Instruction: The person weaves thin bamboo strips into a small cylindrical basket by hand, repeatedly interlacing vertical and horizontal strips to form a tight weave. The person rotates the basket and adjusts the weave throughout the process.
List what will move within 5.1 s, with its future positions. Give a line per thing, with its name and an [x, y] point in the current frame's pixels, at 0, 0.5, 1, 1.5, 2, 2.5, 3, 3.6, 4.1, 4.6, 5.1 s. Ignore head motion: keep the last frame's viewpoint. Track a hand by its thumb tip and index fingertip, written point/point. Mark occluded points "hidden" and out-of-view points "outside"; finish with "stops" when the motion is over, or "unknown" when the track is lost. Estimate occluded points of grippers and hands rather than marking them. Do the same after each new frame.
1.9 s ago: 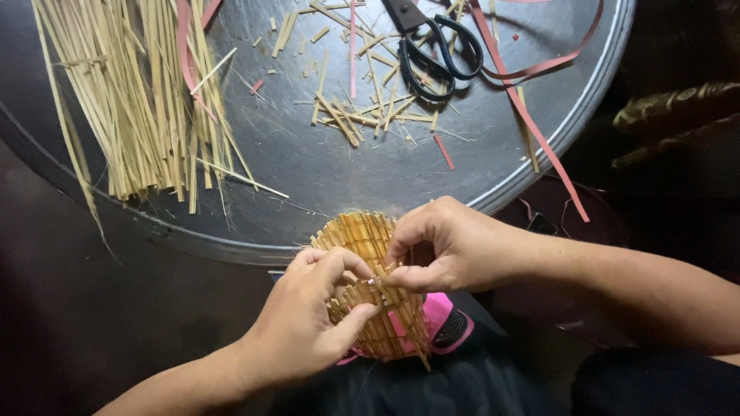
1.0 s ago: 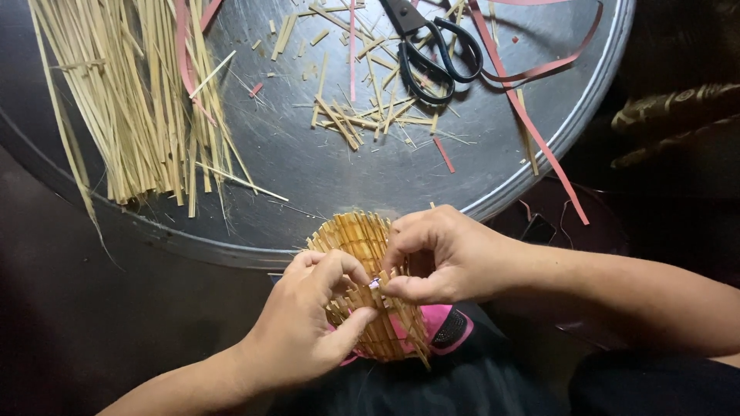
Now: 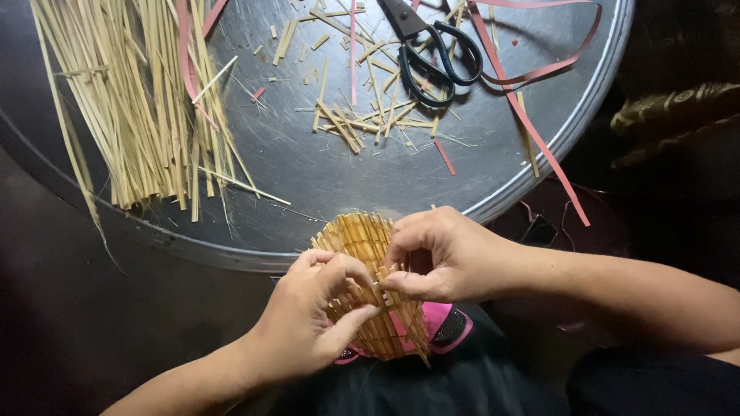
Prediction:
woven bamboo basket: [370, 285] [370, 285] [370, 288] [369, 268] [371, 276] [364, 278] [363, 280] [351, 270] [357, 268] [362, 269] [329, 167]
left hand: [376, 310]/[367, 289] [375, 310]/[366, 291] [367, 305]/[357, 280] [364, 271]/[346, 237] [366, 284]/[356, 248] [360, 291]/[286, 227] [371, 313]/[300, 232] [367, 294]/[292, 225] [372, 295]/[299, 224] [373, 296]/[325, 237] [345, 200]/[267, 128]
right hand: [385, 285]/[396, 281] [383, 286]/[395, 281] [378, 280]/[392, 276] [363, 244]/[371, 241] [385, 268]/[362, 190] [386, 285]/[378, 198] [395, 290]/[379, 219] [385, 282]/[379, 202] [388, 285]/[383, 202] [391, 262]/[373, 231] [364, 155]/[361, 124]

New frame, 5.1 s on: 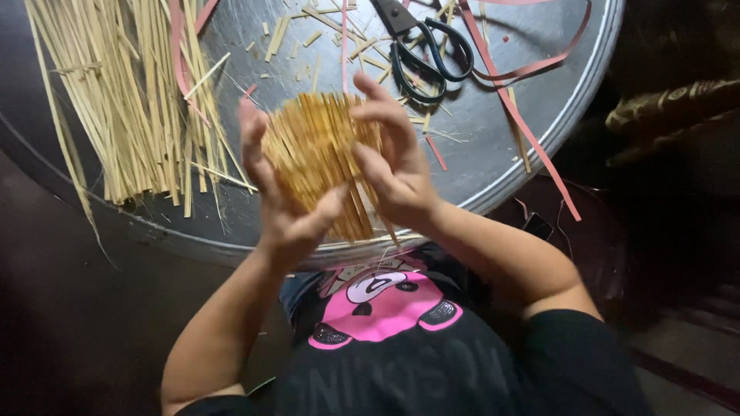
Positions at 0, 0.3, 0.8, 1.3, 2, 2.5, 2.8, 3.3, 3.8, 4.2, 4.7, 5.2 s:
woven bamboo basket: [321, 162] [317, 136] [323, 109] [322, 112] [321, 113] [321, 114] [318, 113] [314, 110] [310, 109] [309, 113] [286, 110] [283, 113]
left hand: [338, 195]/[260, 123] [333, 150]/[297, 123] [339, 128]/[318, 83] [336, 131]/[330, 95] [335, 135]/[331, 103] [333, 132]/[332, 110] [336, 134]/[333, 102] [330, 129]/[299, 83] [332, 133]/[295, 76] [341, 134]/[301, 75] [307, 120]/[251, 62] [310, 130]/[257, 75]
right hand: [356, 151]/[352, 120] [348, 127]/[342, 98] [351, 98]/[348, 73] [352, 103]/[346, 81] [352, 105]/[349, 82] [349, 105]/[349, 85] [345, 108]/[348, 87] [345, 118]/[338, 53] [337, 115]/[362, 37] [343, 112]/[353, 80] [330, 171]/[334, 123] [331, 163]/[345, 156]

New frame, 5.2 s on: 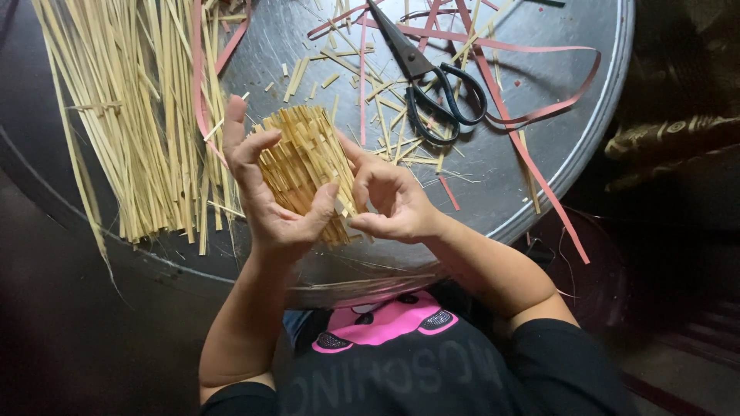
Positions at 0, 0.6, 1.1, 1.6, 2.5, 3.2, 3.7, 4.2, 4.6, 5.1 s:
left hand: [329, 185]/[281, 139] [331, 187]/[287, 144] [329, 177]/[291, 141] [330, 177]/[299, 149] [327, 186]/[286, 142] [335, 212]/[234, 149] [328, 215]/[238, 153] [326, 216]/[244, 143] [328, 218]/[247, 140] [331, 221]/[250, 142]
right hand: [350, 218]/[364, 209] [352, 203]/[362, 207] [344, 202]/[364, 197] [343, 208]/[363, 201] [345, 202]/[366, 198] [343, 195]/[355, 185] stops

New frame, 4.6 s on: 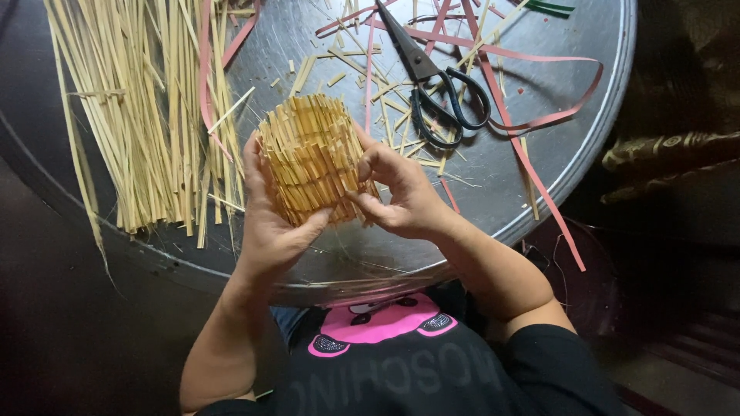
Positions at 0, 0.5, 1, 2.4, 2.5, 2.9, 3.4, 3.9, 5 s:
woven bamboo basket: [313, 161] [315, 162] [318, 160] [323, 154] [325, 153] [319, 143] [317, 151] [317, 153] [303, 154]
left hand: [331, 214]/[254, 132] [333, 218]/[256, 134] [338, 214]/[265, 153] [339, 194]/[293, 144] [339, 194]/[293, 143] [336, 182]/[264, 149] [324, 247]/[320, 221] [322, 176]/[342, 179] [336, 192]/[325, 174]
right hand: [346, 195]/[360, 181] [347, 197]/[364, 183] [345, 190]/[361, 170] [352, 182]/[369, 159] [350, 183]/[369, 159] [351, 170]/[376, 155] [342, 181]/[365, 153] [345, 182]/[369, 137] [348, 183]/[353, 176]

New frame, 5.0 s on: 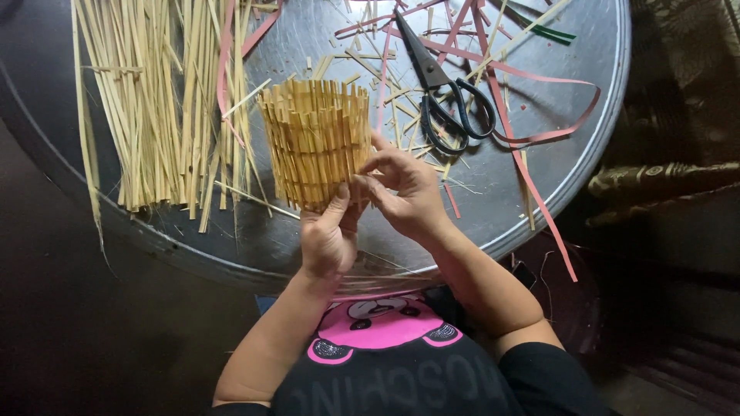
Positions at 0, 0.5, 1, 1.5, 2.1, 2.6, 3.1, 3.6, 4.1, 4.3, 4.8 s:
woven bamboo basket: [317, 146] [302, 149] [296, 152] [294, 153] [290, 159] stops
left hand: [345, 186]/[336, 168] [345, 182]/[310, 158] [338, 186]/[304, 161] [332, 184]/[306, 161] [332, 181]/[311, 167] [331, 185]/[317, 169] [326, 181]/[302, 171] [328, 173]/[313, 173] [322, 183]/[298, 171] [322, 186]/[299, 173] [326, 184]/[306, 173]
right hand: [359, 177]/[364, 171] [351, 192]/[355, 180] [357, 189]/[356, 183] [351, 184]/[353, 176] [346, 182]/[354, 162] [344, 183]/[354, 162] [349, 184]/[357, 179] [349, 184]/[352, 179] [350, 183]/[353, 177] [349, 191]/[352, 178] [346, 189]/[351, 180]

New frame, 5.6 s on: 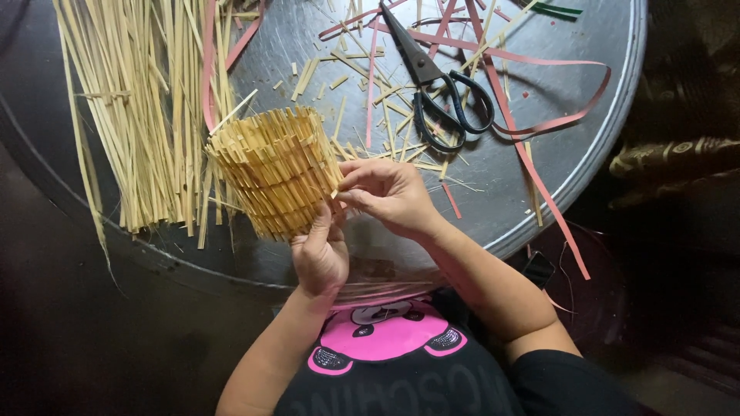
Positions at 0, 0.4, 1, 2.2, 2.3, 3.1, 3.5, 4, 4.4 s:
left hand: [321, 192]/[302, 179] [323, 195]/[302, 182] [313, 199]/[291, 184] [322, 200]/[282, 190] [321, 200]/[278, 189] [311, 203]/[282, 191] [301, 201]/[276, 187] [295, 203]/[275, 193] [302, 200]/[286, 193]
right hand: [339, 195]/[338, 184] [339, 194]/[339, 183] [340, 196]/[341, 190] [342, 195]/[346, 173] [343, 195]/[349, 173] [338, 204]/[343, 185] [334, 207]/[340, 200] [333, 215]/[335, 199] [331, 208]/[335, 201]

